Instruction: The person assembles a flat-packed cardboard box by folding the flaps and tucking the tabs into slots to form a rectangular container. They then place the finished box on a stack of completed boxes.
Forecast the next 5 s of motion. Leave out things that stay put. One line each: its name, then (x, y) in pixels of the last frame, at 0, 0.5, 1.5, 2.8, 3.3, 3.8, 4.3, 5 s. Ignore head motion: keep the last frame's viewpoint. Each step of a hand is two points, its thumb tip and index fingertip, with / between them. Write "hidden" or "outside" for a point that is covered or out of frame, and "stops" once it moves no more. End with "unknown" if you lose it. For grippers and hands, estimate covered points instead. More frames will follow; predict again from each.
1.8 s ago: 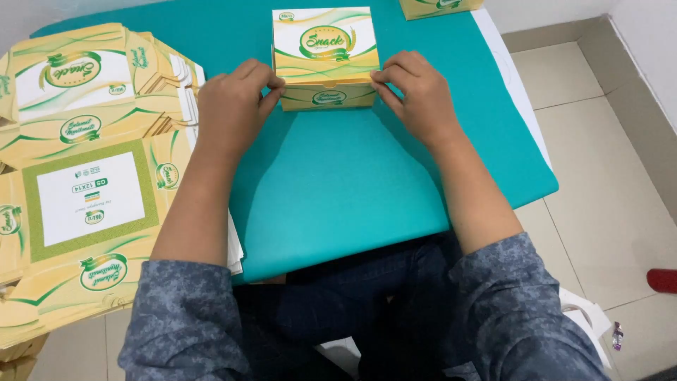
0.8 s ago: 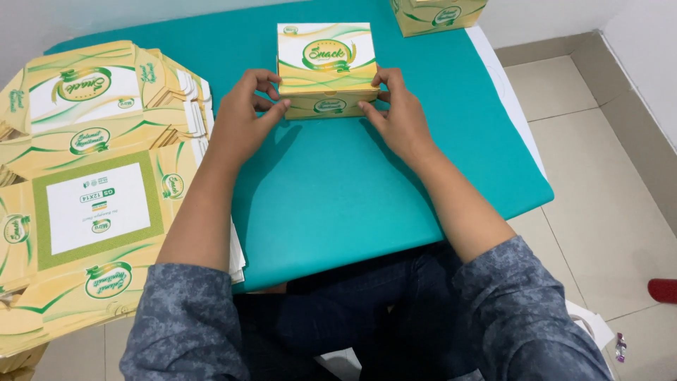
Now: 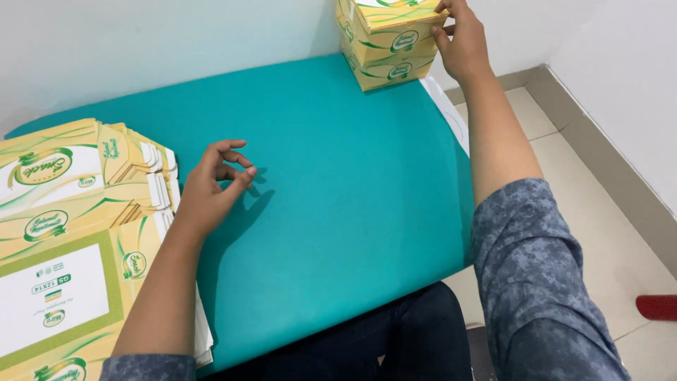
assembled yellow snack box: (394, 23) (399, 21) (390, 9) stops
flat yellow and white box blank: (49, 269) (49, 269) (76, 302) (254, 142) (287, 156) (296, 147) stops
left hand: (252, 170)/(244, 145) (257, 172)/(251, 145) (216, 321)/(148, 279) (169, 185)/(169, 175) (265, 206)/(240, 177) (297, 208)/(289, 175) (355, 233)/(312, 198) (377, 241)/(318, 201)
right hand: (436, 27)/(438, 14) (439, 13)/outside (314, 152)/(305, 135) (393, 82)/(360, 65) (336, 252)/(308, 217) (323, 180)/(325, 175) (315, 174)/(308, 158) (330, 221)/(315, 194)

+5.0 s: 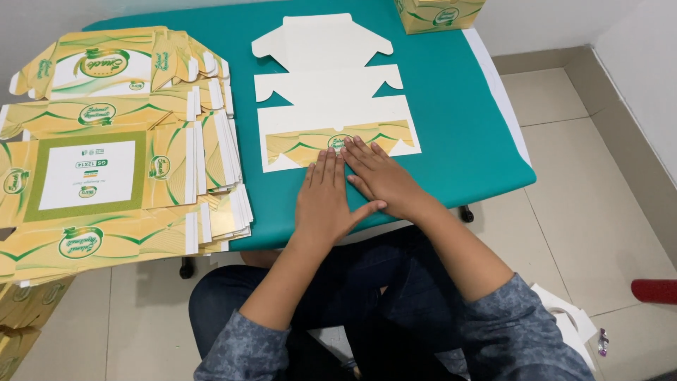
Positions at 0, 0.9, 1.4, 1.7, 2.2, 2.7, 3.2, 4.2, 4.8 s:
flat yellow and white box blank: (332, 103) (334, 104) (333, 103) (334, 105) (339, 109) (339, 110) (339, 109) (337, 107) (348, 110)
left hand: (385, 209)/(339, 158) (341, 212)/(319, 161) (366, 210)/(317, 162) (349, 197)/(324, 155) (355, 157)/(323, 120) (366, 179)/(324, 125) (344, 173)/(316, 140) (324, 163)/(272, 128) (314, 166)/(271, 128)
right hand: (345, 180)/(338, 151) (335, 179)/(334, 161) (372, 158)/(365, 143) (383, 152)/(378, 143) (362, 86)/(353, 78) (358, 160)/(342, 143) (356, 160)/(347, 145) (394, 153)/(426, 115) (401, 141)/(439, 103)

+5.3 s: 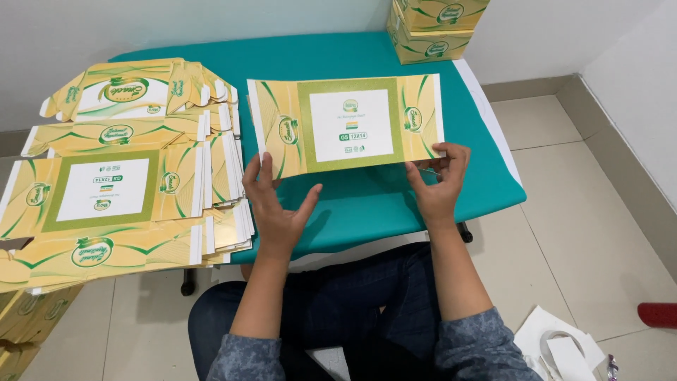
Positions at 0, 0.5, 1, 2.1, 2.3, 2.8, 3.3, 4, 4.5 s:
flat yellow and white box blank: (347, 123) (338, 129) (340, 129) (337, 131) (335, 133) (334, 132) (340, 125) (375, 132) (370, 138)
left hand: (320, 187)/(267, 153) (353, 197)/(334, 158) (365, 221)/(331, 163) (362, 204)/(332, 168) (360, 203)/(332, 170) (357, 200)/(331, 170) (357, 208)/(337, 175) (315, 197)/(307, 166) (331, 201)/(319, 160)
right hand: (406, 164)/(437, 147) (383, 142)/(410, 108) (341, 197)/(343, 170) (366, 185)/(369, 168) (365, 184)/(366, 169) (402, 172)/(404, 166) (395, 107)/(396, 112) (367, 189)/(354, 181) (347, 204)/(346, 186)

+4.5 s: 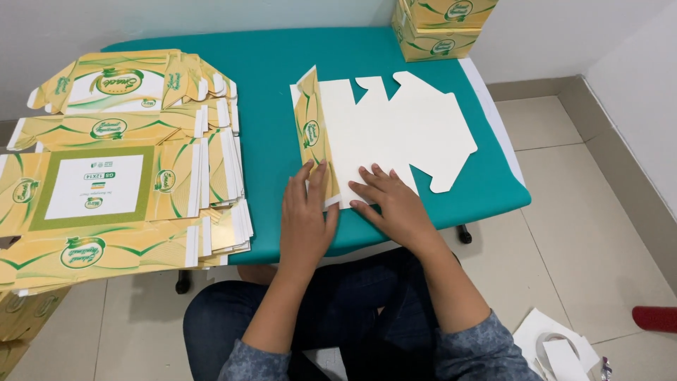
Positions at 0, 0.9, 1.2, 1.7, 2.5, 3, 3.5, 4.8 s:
flat yellow and white box blank: (376, 138) (354, 139) (358, 139) (357, 137) (357, 141) (358, 141) (360, 140) (375, 127)
left hand: (334, 202)/(323, 160) (267, 171)/(258, 152) (274, 174)/(266, 155) (301, 201)/(286, 178) (292, 204)/(294, 178) (292, 206)/(293, 178) (292, 206)/(301, 178) (317, 189)/(307, 171)
right hand: (350, 205)/(349, 186) (336, 187)/(335, 168) (298, 197)/(286, 182) (301, 192)/(292, 185) (367, 205)/(362, 176) (358, 205)/(352, 178) (347, 205)/(342, 187) (368, 197)/(372, 159)

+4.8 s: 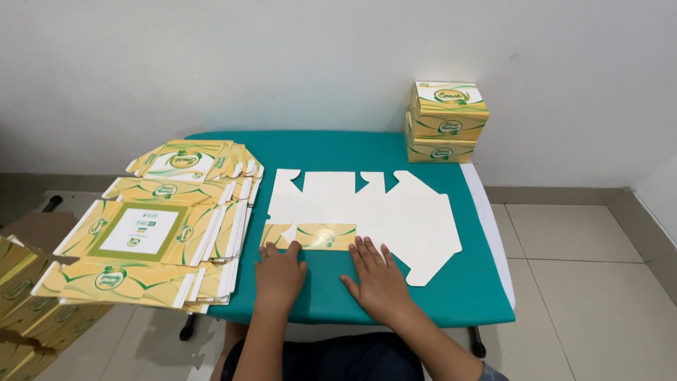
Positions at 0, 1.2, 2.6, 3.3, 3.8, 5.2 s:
flat yellow and white box blank: (360, 217) (353, 218) (350, 215) (348, 214) (346, 220) (353, 218)
left hand: (301, 263)/(298, 246) (293, 265)/(295, 244) (300, 270)/(296, 245) (350, 276)/(349, 252) (347, 276)/(354, 256) (354, 276)/(354, 264)
right hand: (342, 278)/(351, 244) (297, 266)/(297, 251) (354, 258)/(356, 252) (382, 274)/(379, 259) (372, 240)/(384, 221) (353, 270)/(347, 252)

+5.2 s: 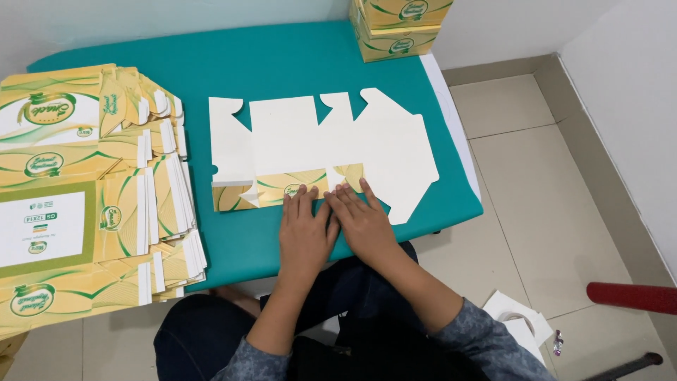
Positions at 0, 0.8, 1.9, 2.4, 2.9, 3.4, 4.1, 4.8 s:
left hand: (336, 214)/(332, 200) (378, 222)/(368, 188) (375, 215)/(372, 191) (376, 215)/(370, 192) (376, 214)/(371, 192) (375, 214)/(372, 192) (298, 266)/(298, 251) (291, 269)/(282, 249)
right hand: (336, 211)/(325, 192) (368, 209)/(360, 180) (384, 187)/(377, 164) (420, 194)/(416, 173) (401, 204)/(393, 186) (442, 181)/(423, 167) (309, 250)/(307, 245) (295, 274)/(287, 242)

